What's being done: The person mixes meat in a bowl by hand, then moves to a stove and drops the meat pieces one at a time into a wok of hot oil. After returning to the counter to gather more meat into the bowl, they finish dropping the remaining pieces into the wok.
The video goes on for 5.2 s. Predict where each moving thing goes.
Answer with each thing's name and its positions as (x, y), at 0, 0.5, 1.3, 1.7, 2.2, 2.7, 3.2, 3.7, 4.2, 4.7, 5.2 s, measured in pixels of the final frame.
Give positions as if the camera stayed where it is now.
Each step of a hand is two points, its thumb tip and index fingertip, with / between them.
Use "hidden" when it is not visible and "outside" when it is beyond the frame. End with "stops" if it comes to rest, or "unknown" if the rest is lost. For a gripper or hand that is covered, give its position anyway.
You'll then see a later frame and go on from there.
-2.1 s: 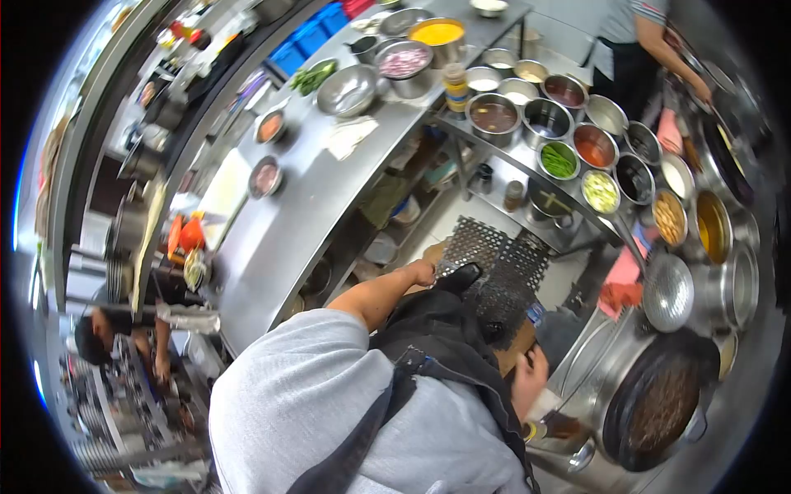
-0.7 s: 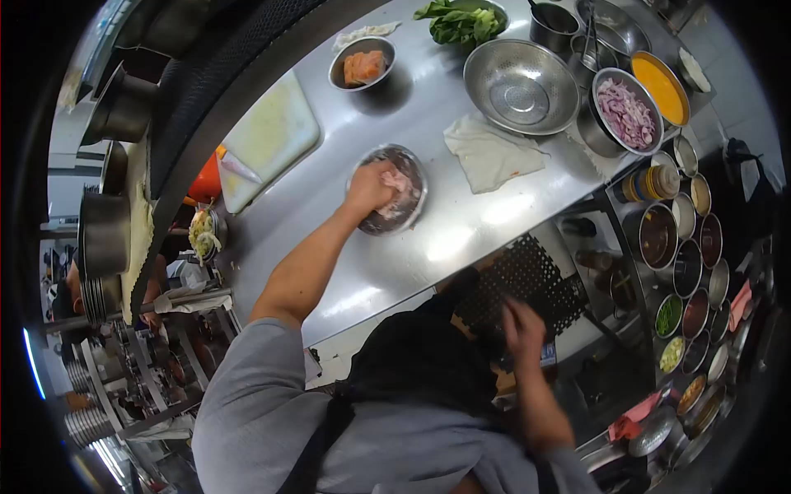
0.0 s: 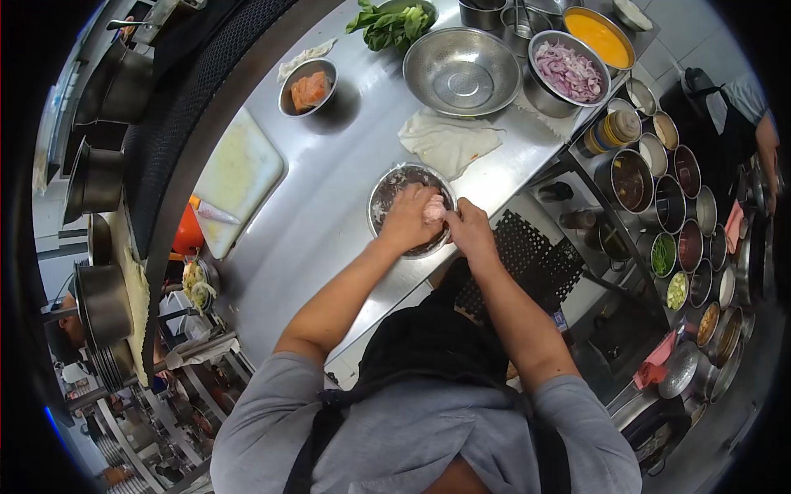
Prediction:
small steel mixing bowl: (412, 209) (430, 213) (436, 211) (442, 212) (463, 236) (463, 236) hidden hidden hidden hidden hidden
clump of raw pink meat: (430, 207) (434, 203) (441, 207) (452, 207) (457, 185) (639, 419) (623, 466) (634, 464) (671, 441) (671, 421) (665, 423)
small piece of meat: hidden hidden hidden hidden hidden hidden hidden hidden (632, 487) (630, 487) (637, 467)
left hand: (436, 218)/(434, 188) (439, 229)/(435, 205) (448, 218)/(443, 192) (459, 223)/(457, 184) (472, 193)/(469, 166) (679, 445)/(664, 440) (627, 486)/(629, 483) (643, 480)/(644, 479) (681, 454)/(679, 456) (683, 435)/(677, 438) (678, 441)/(672, 441)
right hand: (451, 210)/(456, 214) (472, 217)/(473, 223) (477, 213)/(483, 215) (480, 212)/(484, 220) (483, 243)/(504, 206) (631, 457)/(651, 443) (617, 491)/(623, 486) (628, 489)/(630, 485) (632, 493)/(631, 490) (634, 485)/(625, 483) (633, 483)/(632, 481)

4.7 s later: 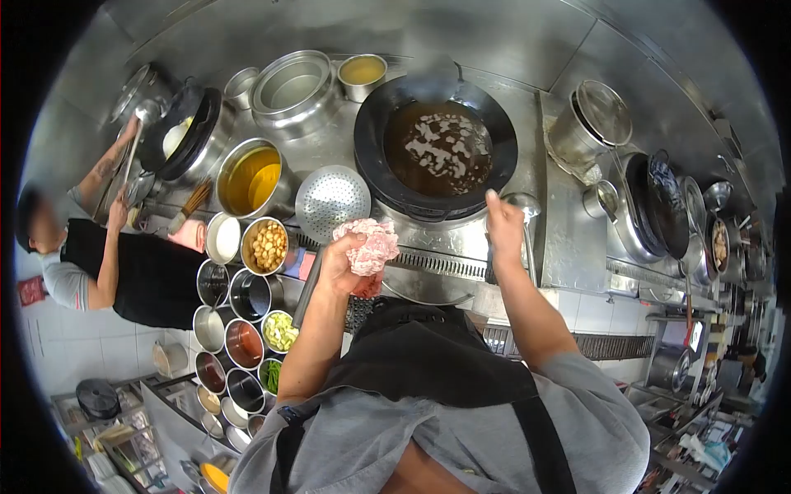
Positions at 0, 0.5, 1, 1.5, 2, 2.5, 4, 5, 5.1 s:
clump of raw pink meat: (370, 245) (379, 253) (426, 225) (427, 228) (401, 223) (406, 231) (375, 227) (351, 220) (352, 220)
small piece of meat: (493, 200) (462, 172) stops
left hand: (361, 235)/(376, 219) (374, 242)/(385, 228) (422, 218)/(418, 196) (435, 233)/(436, 200) (406, 210)/(406, 193) (410, 211)/(417, 207) (364, 205)/(363, 196) (331, 194)/(345, 187) (331, 193)/(345, 187)
right hand: (486, 192)/(492, 218) (486, 182)/(485, 176) (448, 235)/(448, 223) (437, 219)/(444, 213) (459, 205)/(456, 205) (429, 221)/(428, 211) (404, 220)/(403, 222) (411, 201)/(420, 211) (407, 207)/(420, 211)

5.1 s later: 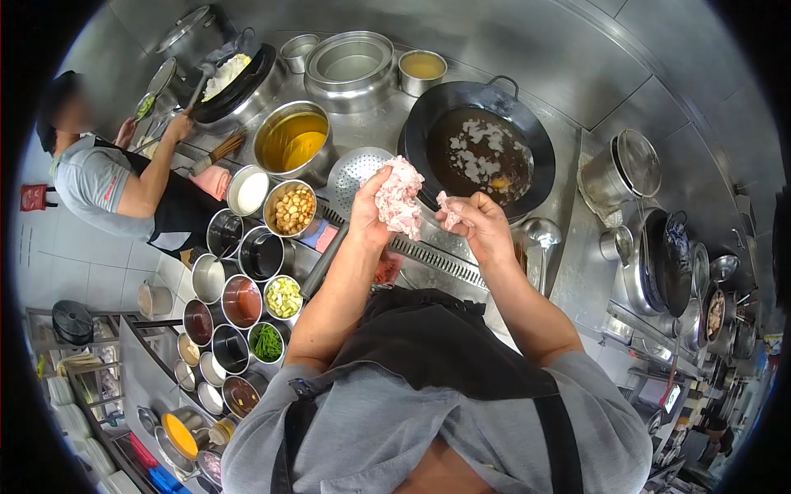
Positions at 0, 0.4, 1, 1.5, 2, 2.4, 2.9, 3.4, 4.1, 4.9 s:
clump of raw pink meat: (399, 198) (412, 217) (429, 219) (393, 197) (394, 209) (401, 217) (423, 222) (414, 215) (425, 207) (430, 190)
small piece of meat: (449, 211) (479, 216) (464, 208) (502, 207) (502, 187) (473, 181) stops
small piece of meat: hidden hidden hidden hidden hidden hidden hidden (462, 192) (446, 208) (454, 210)
left hand: (386, 165)/(400, 164) (415, 188)/(420, 185) (434, 197)/(433, 190) (396, 179)/(399, 172) (388, 184)/(399, 180) (389, 195)/(409, 186) (431, 197)/(433, 191) (419, 187)/(424, 186) (435, 210)/(432, 200) (433, 188)/(433, 184)
right hand: (458, 198)/(468, 204) (484, 197)/(481, 201) (454, 209)/(453, 192) (494, 204)/(492, 209) (503, 183)/(506, 206) (492, 192)/(491, 184) (447, 223)/(447, 184) (469, 190)/(467, 179) (447, 214)/(442, 194) (460, 205)/(455, 204)

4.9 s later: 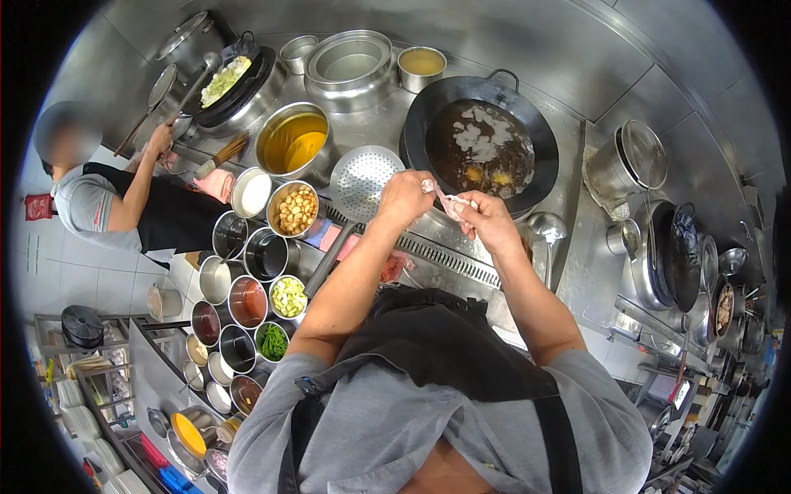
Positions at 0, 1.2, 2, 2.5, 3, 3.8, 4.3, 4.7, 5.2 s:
clump of raw pink meat: (428, 186) (379, 206) (362, 221) (383, 215) (404, 222) (387, 195) (372, 212) (368, 208) (360, 207)
small piece of meat: (451, 206) (494, 195) (479, 177) (479, 177) (479, 177) hidden hidden hidden hidden
small piece of meat: hidden hidden hidden hidden (432, 210) (463, 233) (504, 209) (486, 193) (449, 168)
left hand: (430, 185)/(431, 180) (366, 179)/(378, 176) (351, 196)/(364, 192) (374, 185)/(380, 178) (416, 220)/(423, 200) (401, 176)/(403, 178) (376, 188)/(381, 183) (363, 190)/(371, 180) (340, 181)/(357, 176)
right hand: (457, 201)/(452, 201) (498, 190)/(500, 187) (420, 244)/(418, 242) (409, 236)/(409, 236) (426, 207)/(424, 208) (457, 222)/(456, 230) (500, 201)/(499, 234) (489, 181)/(488, 189) (458, 172)/(461, 158)

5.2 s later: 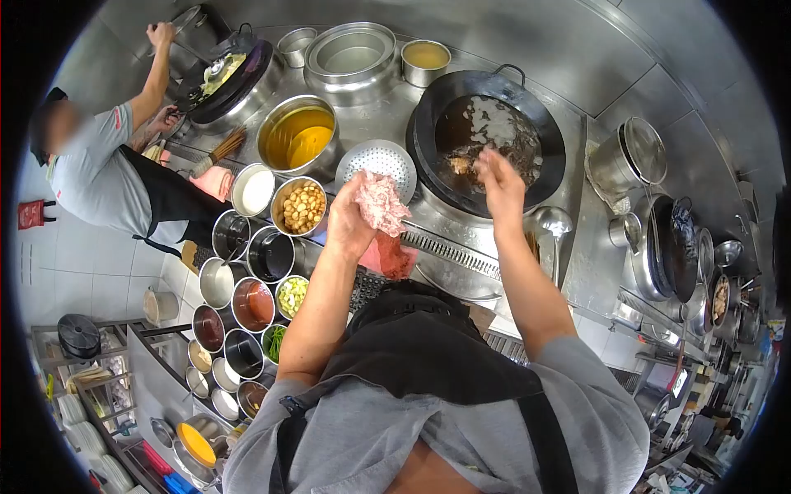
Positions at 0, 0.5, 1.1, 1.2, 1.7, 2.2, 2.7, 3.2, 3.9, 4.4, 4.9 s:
clump of raw pink meat: (382, 204) (424, 190) (430, 210) (428, 212) (429, 216) (444, 222) (459, 212) (417, 211) (412, 217) (418, 218) (459, 224)
small piece of meat: hidden hidden hidden hidden (471, 212) (470, 210) (474, 217) (490, 218) (550, 207) (543, 172) (536, 150)
left hand: (362, 177)/(378, 172) (399, 192)/(403, 144) (440, 203)/(446, 190) (438, 202)/(445, 191) (443, 209)/(450, 190) (459, 208)/(460, 204) (453, 199)/(453, 195) (432, 185)/(434, 189) (418, 186)/(421, 186) (411, 194)/(423, 185) (460, 199)/(467, 191)
right hand: (477, 168)/(479, 154) (447, 205)/(446, 191) (455, 203)/(457, 193) (451, 204)/(453, 194) (465, 205)/(464, 203) (462, 204)/(462, 201) (466, 212)/(466, 211) (489, 200)/(484, 210) (549, 198)/(542, 226) (545, 174)/(548, 165) (488, 214)/(491, 186)

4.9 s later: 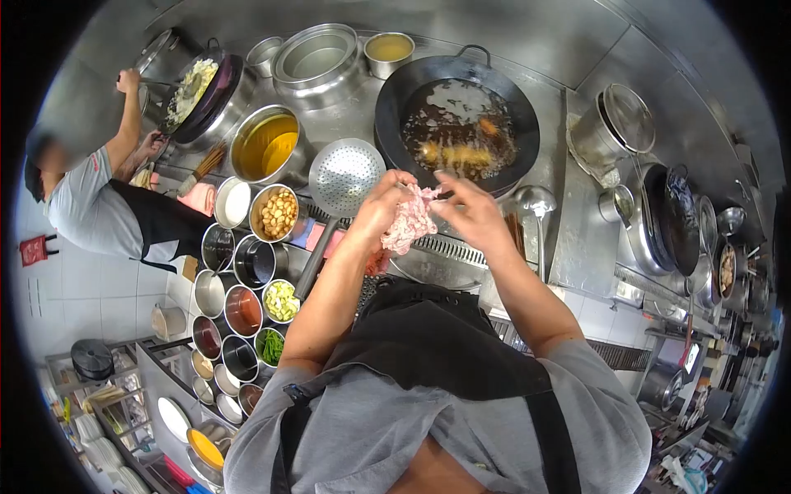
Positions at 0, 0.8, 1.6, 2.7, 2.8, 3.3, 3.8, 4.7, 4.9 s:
clump of raw pink meat: (409, 216) (420, 222) (426, 214) (433, 231) (434, 230) (398, 217) (380, 223) (348, 236) (348, 239)
small piece of meat: hidden hidden hidden (464, 203) (466, 206) (488, 214) (536, 180) hidden hidden
left hand: (407, 191)/(415, 180) (428, 205)/(435, 193) (432, 186)/(438, 186) (446, 207)/(446, 204) (444, 205)/(442, 201) (403, 187)/(405, 187) (381, 191)/(383, 189) (334, 209)/(342, 207) (334, 213)/(342, 210)
right hand: (438, 202)/(441, 173) (455, 198)/(458, 202) (452, 210)/(448, 204) (449, 201)/(453, 205) (450, 201)/(453, 207) (498, 182)/(489, 193) (540, 174)/(530, 202) (496, 229)/(498, 221) (442, 242)/(441, 235)

